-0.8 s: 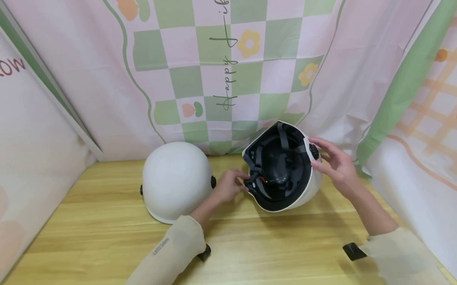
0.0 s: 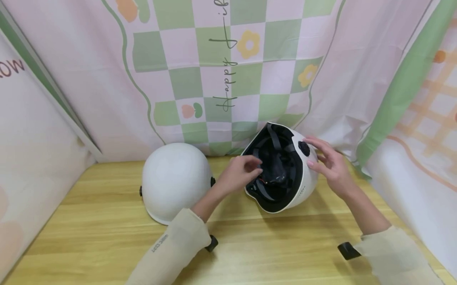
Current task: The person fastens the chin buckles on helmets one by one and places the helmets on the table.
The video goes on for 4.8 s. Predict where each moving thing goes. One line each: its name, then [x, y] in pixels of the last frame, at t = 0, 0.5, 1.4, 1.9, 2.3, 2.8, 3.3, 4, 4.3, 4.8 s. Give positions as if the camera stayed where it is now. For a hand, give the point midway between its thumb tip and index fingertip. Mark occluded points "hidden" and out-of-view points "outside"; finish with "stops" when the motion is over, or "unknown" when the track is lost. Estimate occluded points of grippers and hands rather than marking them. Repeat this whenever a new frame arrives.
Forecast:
white helmet: [281, 168] [281, 167] [281, 168] [284, 166] [290, 167] [286, 167] [281, 164] [279, 167] [277, 168] [277, 169]
left hand: [272, 168] [297, 139] [309, 143] [301, 139] [288, 137] [271, 136] [257, 139] [253, 146] [252, 147] [267, 154]
right hand: [316, 151] [318, 153] [319, 154] [320, 152] [322, 148] [324, 153] [321, 164] stops

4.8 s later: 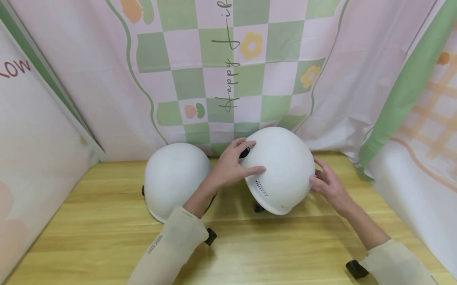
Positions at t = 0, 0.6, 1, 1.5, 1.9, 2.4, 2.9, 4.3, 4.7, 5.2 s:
white helmet: [278, 170] [275, 175] [274, 178] stops
left hand: [269, 155] [267, 162] [265, 166] [262, 171] [262, 172] [262, 172] [254, 170] [181, 155] [170, 159] [167, 161]
right hand: [320, 166] [316, 170] [314, 170] [310, 172] [309, 170] [309, 170] [308, 167] [241, 170] [223, 171] [217, 173]

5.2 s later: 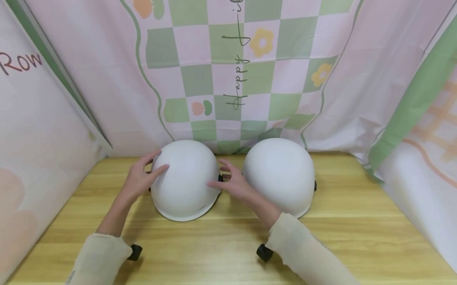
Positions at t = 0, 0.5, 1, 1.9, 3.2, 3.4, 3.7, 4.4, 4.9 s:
white helmet: [186, 180] [186, 180] [186, 180] [184, 177] [184, 173] [184, 173] [182, 173] [177, 167] [173, 168]
left hand: [174, 158] [173, 158] [174, 158] [164, 154] [169, 154] [168, 153] [168, 154] [192, 159] [177, 153]
right hand: [223, 170] [221, 171] [221, 171] [223, 167] [224, 157] [223, 155] [221, 153] [215, 146] [225, 154]

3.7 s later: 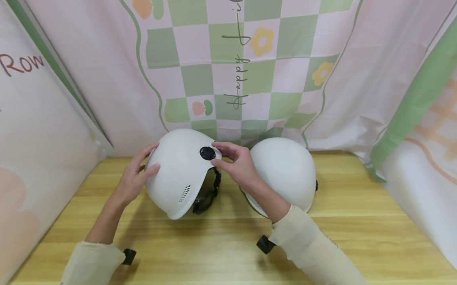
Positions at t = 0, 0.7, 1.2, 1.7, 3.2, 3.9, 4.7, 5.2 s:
white helmet: [183, 173] [178, 167] [174, 168] [169, 170] [158, 184] stops
left hand: [169, 153] [192, 159] [178, 153] [150, 151] [136, 178] [148, 180] [154, 179] [159, 174]
right hand: [222, 153] [215, 146] [225, 154] [228, 164] [224, 192] [227, 180] [232, 164] [229, 168]

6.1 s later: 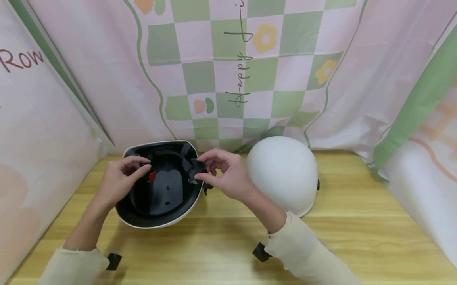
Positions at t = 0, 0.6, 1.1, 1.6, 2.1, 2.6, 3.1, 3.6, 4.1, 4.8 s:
left hand: [160, 165] [160, 165] [160, 169] [160, 168] [158, 168] [163, 173] stops
right hand: [207, 170] [189, 175] [185, 175] [181, 177] [180, 176] [178, 175] [177, 176] [178, 171] [179, 173] [177, 174]

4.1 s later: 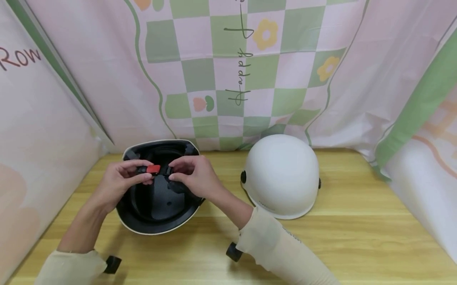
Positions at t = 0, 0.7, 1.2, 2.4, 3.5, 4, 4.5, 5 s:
left hand: [163, 171] [165, 173] [167, 175] [145, 166] [144, 165] [145, 162] stops
right hand: [179, 172] [177, 174] [174, 176] [183, 172] [207, 160] [210, 163] [210, 164] [214, 164]

